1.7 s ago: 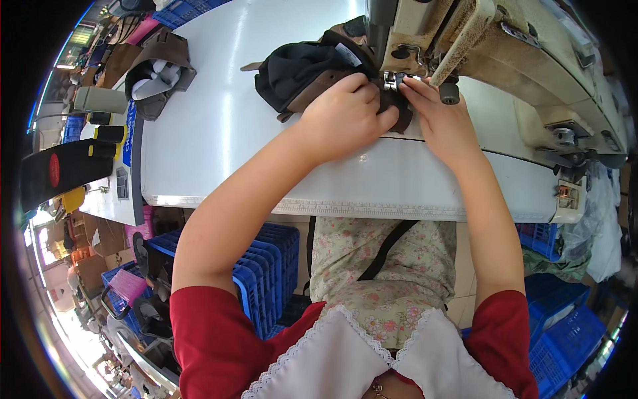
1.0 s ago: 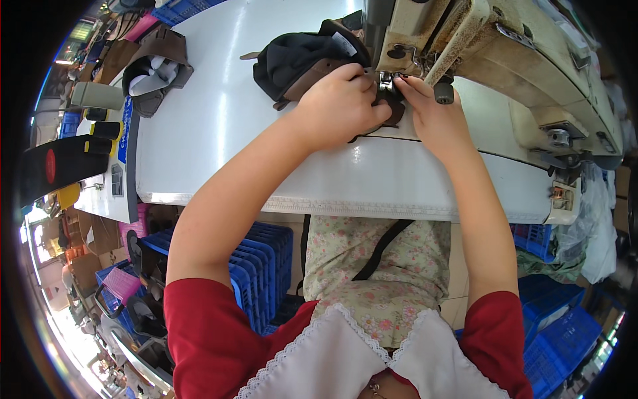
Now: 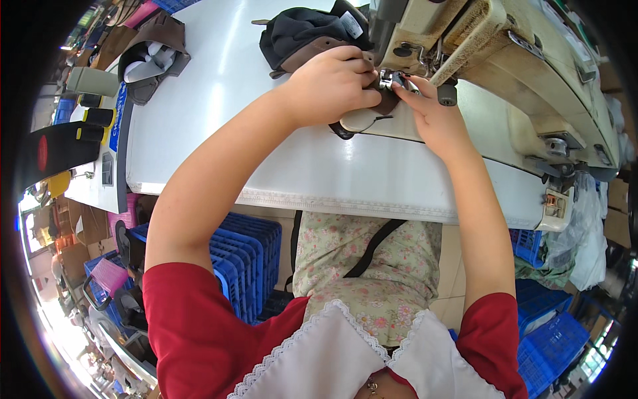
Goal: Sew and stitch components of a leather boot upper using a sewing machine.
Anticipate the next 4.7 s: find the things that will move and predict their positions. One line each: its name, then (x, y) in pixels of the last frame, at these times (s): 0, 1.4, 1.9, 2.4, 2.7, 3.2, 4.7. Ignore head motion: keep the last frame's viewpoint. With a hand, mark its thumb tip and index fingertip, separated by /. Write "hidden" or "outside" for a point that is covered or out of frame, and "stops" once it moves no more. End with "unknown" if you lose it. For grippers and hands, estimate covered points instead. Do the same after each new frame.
brown leather boot upper with black lining and sewn trim: (317, 45) (324, 44) (329, 45) (330, 44) (334, 43) (337, 41) (345, 33)
left hand: (351, 99)/(364, 94) (380, 108)/(378, 97) (376, 106)/(379, 94) (372, 104)/(375, 94) (367, 105)/(377, 93) (361, 107)/(374, 93) (361, 99)/(370, 90)

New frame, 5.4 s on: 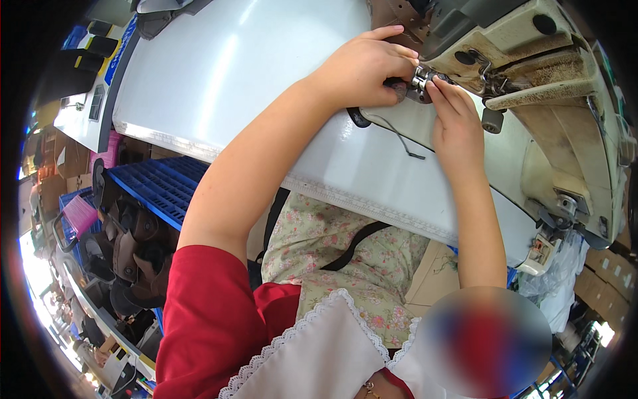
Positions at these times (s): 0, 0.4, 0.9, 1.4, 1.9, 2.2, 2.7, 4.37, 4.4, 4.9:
brown leather boot upper with black lining and sewn trim: (397, 14) (398, 13) (396, 12) (398, 9) (394, 5) (400, 3) (375, 66) (291, 14) (289, 13) (318, 11)
orange-handled thread snips: hidden hidden hidden hidden hidden hidden (544, 254) (537, 256) (532, 258) (398, 126)
left hand: (395, 87)/(401, 81) (395, 87)/(400, 82) (394, 87)/(405, 81) (399, 88)/(405, 83) (395, 87)/(402, 80) (395, 88)/(406, 81) (367, 50)/(389, 50) (349, 65)/(368, 43) (349, 64)/(368, 42) (367, 75)/(380, 55)
right hand: (442, 112)/(431, 86) (442, 113)/(431, 86) (442, 113)/(432, 87) (443, 113)/(432, 87) (439, 112)/(428, 86) (439, 113)/(434, 91) (613, 249)/(618, 248) (544, 258)/(541, 253) (544, 260)/(541, 253) (387, 102)/(486, 77)

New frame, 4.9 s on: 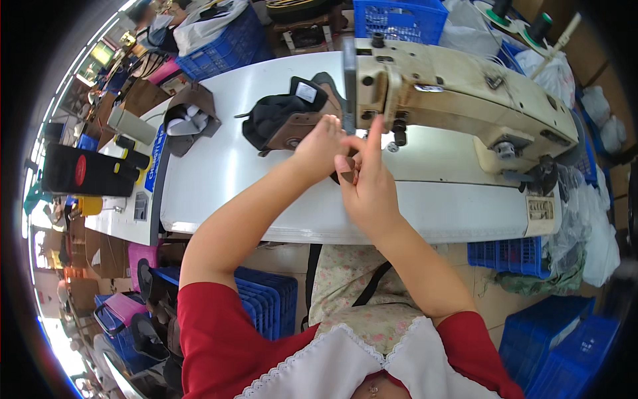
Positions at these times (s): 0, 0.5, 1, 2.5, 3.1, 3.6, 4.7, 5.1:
brown leather boot upper with black lining and sewn trim: (291, 120) (294, 121) (258, 141) (282, 238) (313, 269) (311, 265) (292, 229) (297, 235)
orange-handled thread snips: (351, 171) (397, 168) (331, 161) (373, 173) (323, 182) (324, 181) (394, 268) (383, 270)
left hand: (337, 152)/(340, 135) (336, 149)/(336, 133) (282, 167)/(290, 146) (216, 221)/(233, 191) (265, 232)/(288, 209) (266, 230)/(286, 209) (220, 225)/(240, 197) (227, 236)/(246, 205)
right hand: (339, 161)/(382, 118) (373, 157)/(376, 133) (343, 169)/(334, 149) (359, 189)/(363, 148) (315, 214)/(305, 183) (317, 210)/(313, 182) (407, 279)/(394, 256) (398, 278)/(384, 261)

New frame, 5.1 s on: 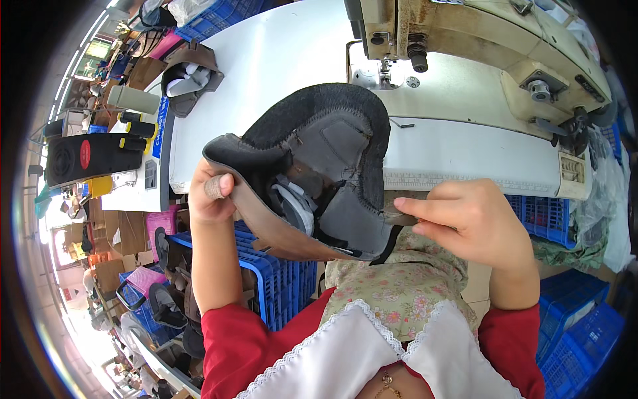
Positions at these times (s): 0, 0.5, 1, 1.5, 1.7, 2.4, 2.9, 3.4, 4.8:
brown leather boot upper with black lining and sewn trim: (304, 178) (293, 182) (268, 192) (205, 245) (186, 297) (246, 330) (172, 356) (169, 323) (232, 350)
orange-handled thread snips: (405, 217) (412, 232) (411, 217) (394, 124) (332, 216) (264, 228) (245, 135) stops
left hand: (223, 185)/(245, 149) (206, 204)/(226, 159) (188, 216)/(205, 165) (162, 289)/(158, 263) (172, 342)/(163, 324) (231, 359)/(222, 343) (172, 380)/(168, 374) (167, 339)/(167, 338) (264, 367)/(265, 358)
right hand: (423, 229)/(406, 207) (430, 241)/(415, 219) (427, 225)/(415, 207) (402, 128)/(407, 126) (341, 214)/(346, 209) (276, 218)/(273, 219) (257, 138)/(252, 135) (259, 139)/(254, 136) (262, 141)/(255, 137)

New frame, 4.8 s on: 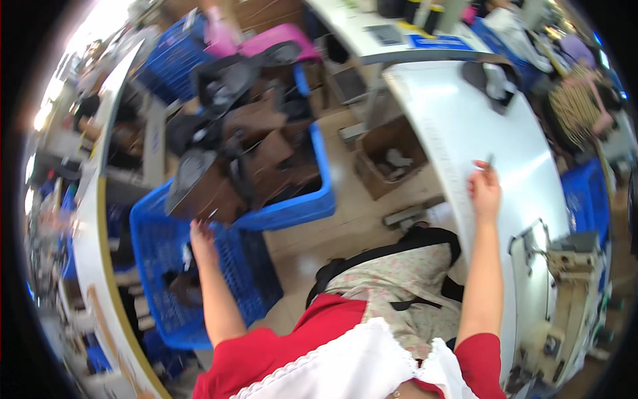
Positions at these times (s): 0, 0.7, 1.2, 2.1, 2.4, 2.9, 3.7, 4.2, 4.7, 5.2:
brown leather boot upper with black lining: (491, 81) (491, 81) (488, 75) (500, 220) (491, 260) (465, 285) (455, 286) (442, 303) (425, 298) (411, 311)
orange-handled thread snips: (488, 165) (502, 275) (502, 284) (497, 394) stops
left hand: (191, 223)/(197, 217) (461, 101)/(465, 69) (487, 49)/(492, 44) (487, 199)/(510, 181) (471, 257)/(498, 237) (496, 245)/(496, 229) (466, 249)/(468, 247) (467, 271)/(478, 263) (471, 271)/(477, 273) (478, 296)/(483, 294)
right hand: (475, 171)/(475, 162) (495, 279)/(506, 269) (489, 292)/(501, 283) (483, 352)/(507, 342) (488, 297)/(519, 292) (497, 316)/(521, 315) (472, 305)/(480, 294) unknown

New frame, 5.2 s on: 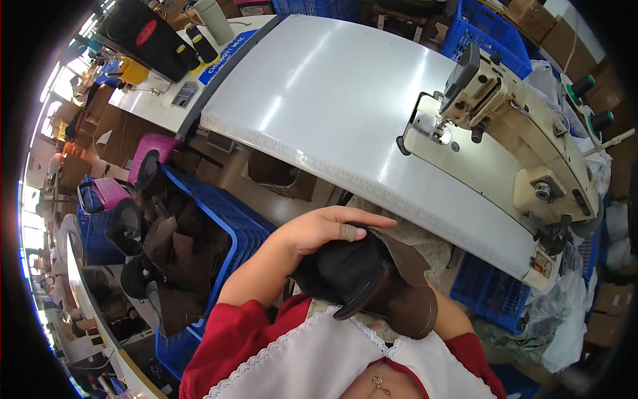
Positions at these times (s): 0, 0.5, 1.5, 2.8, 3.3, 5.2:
brown leather boot upper with black lining: (367, 279) (371, 273) (370, 220) (386, 215) (392, 205) (381, 215)
curved black trim strip: hidden hidden hidden (500, 237) (489, 229) (420, 215)
left hand: (366, 240)/(388, 226) (359, 233)/(381, 226) (349, 169)/(364, 161) (352, 171)/(366, 159) (344, 219)/(356, 193) (352, 177)/(363, 156)
right hand: (358, 301)/(350, 291) (357, 300)/(347, 291) (560, 242)/(562, 248) (501, 270)/(511, 247) (479, 260)/(493, 239) (424, 247)/(430, 235)

